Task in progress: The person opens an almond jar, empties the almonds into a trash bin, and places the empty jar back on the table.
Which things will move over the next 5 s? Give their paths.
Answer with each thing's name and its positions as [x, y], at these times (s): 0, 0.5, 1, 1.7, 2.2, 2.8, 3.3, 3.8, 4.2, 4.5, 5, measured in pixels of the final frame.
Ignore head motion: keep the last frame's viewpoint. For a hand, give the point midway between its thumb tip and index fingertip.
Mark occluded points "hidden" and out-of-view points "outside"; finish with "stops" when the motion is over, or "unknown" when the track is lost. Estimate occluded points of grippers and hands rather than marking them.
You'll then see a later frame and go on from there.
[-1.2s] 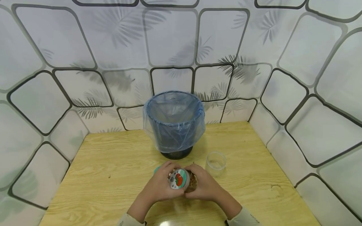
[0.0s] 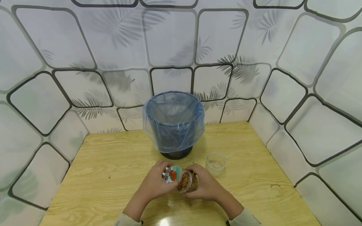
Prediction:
clear plastic almond jar: [188, 181] [189, 180] [191, 178] [191, 176] [192, 176] [191, 176] [192, 176] [192, 175] [193, 174] [195, 172] [197, 169]
round lid with red fruit picture: [172, 175] [169, 175] [167, 175] [169, 177] [171, 179] [174, 184] [176, 185] [177, 187] stops
brown almonds: [187, 181] [188, 180] [189, 178] [190, 176] [190, 176] [190, 176] [190, 175] [190, 174] [192, 173] [193, 172] [196, 168]
left hand: [178, 172] [175, 173] [173, 173] [173, 175] [175, 178] [179, 183] [181, 184] [181, 184] [178, 176] [177, 171] [177, 165]
right hand: [182, 182] [185, 181] [187, 179] [189, 177] [189, 177] [189, 177] [189, 177] [190, 177] [191, 175] [191, 173] [195, 169]

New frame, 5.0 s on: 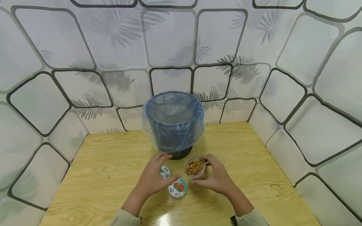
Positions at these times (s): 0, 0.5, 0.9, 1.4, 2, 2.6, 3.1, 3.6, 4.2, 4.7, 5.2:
clear plastic almond jar: [197, 169] [200, 164] [202, 160] [206, 157] [207, 152] [208, 150] [208, 150] [207, 150] [207, 149] [209, 146] [210, 139]
brown almonds: [195, 168] [199, 163] [201, 159] [205, 156] [206, 151] [207, 148] [207, 148] [206, 149] [206, 148] [209, 144] [210, 137]
left hand: [177, 165] [172, 158] [170, 153] [168, 146] [165, 136] [160, 128] [161, 120] [166, 111] [170, 110] stops
right hand: [195, 169] [199, 165] [201, 161] [204, 158] [205, 152] [206, 150] [206, 150] [205, 150] [206, 150] [208, 146] [209, 139]

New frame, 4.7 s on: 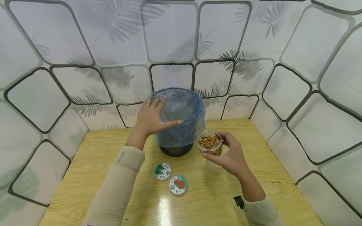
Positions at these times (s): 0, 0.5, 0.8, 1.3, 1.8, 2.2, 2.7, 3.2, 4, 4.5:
clear plastic almond jar: [210, 144] [212, 137] [211, 132] [209, 123] [210, 115] [208, 107] [209, 102] [207, 97] [201, 97] [200, 97]
brown almonds: [210, 143] [211, 135] [210, 131] [209, 122] [210, 115] [209, 108] [210, 102] [208, 98] [201, 99] [199, 99]
right hand: [209, 144] [210, 137] [210, 131] [208, 123] [208, 115] [206, 108] [208, 101] [205, 98] [199, 97] [199, 96]

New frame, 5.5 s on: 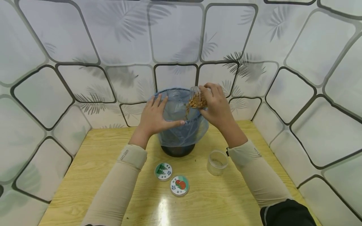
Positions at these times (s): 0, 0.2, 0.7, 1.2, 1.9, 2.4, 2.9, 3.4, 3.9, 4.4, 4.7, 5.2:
brown almonds: [197, 102] [197, 102] [197, 102] [197, 102] [196, 101] [194, 106] [196, 104] [197, 104] [194, 109] hidden hidden hidden

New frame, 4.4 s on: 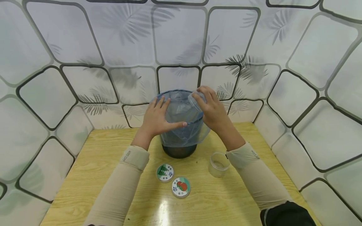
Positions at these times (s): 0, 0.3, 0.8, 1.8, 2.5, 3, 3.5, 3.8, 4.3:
clear plastic almond jar: [197, 100] [197, 100] [199, 99] [202, 100] [210, 112] [215, 120] [215, 127] [213, 132] [207, 140]
right hand: [202, 99] [202, 99] [202, 98] [205, 100] [210, 109] [214, 116] [214, 123] [210, 130] [205, 138]

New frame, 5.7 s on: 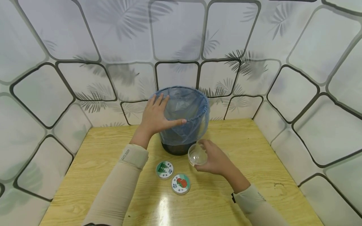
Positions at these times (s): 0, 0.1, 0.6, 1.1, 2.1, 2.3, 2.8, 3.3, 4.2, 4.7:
clear plastic almond jar: [199, 155] [199, 156] [198, 159] [195, 162] [193, 164] [193, 165] [193, 165] [194, 167] stops
right hand: [196, 154] [196, 154] [195, 158] [193, 161] [190, 163] [190, 163] [191, 163] [192, 164] [192, 164] [193, 161]

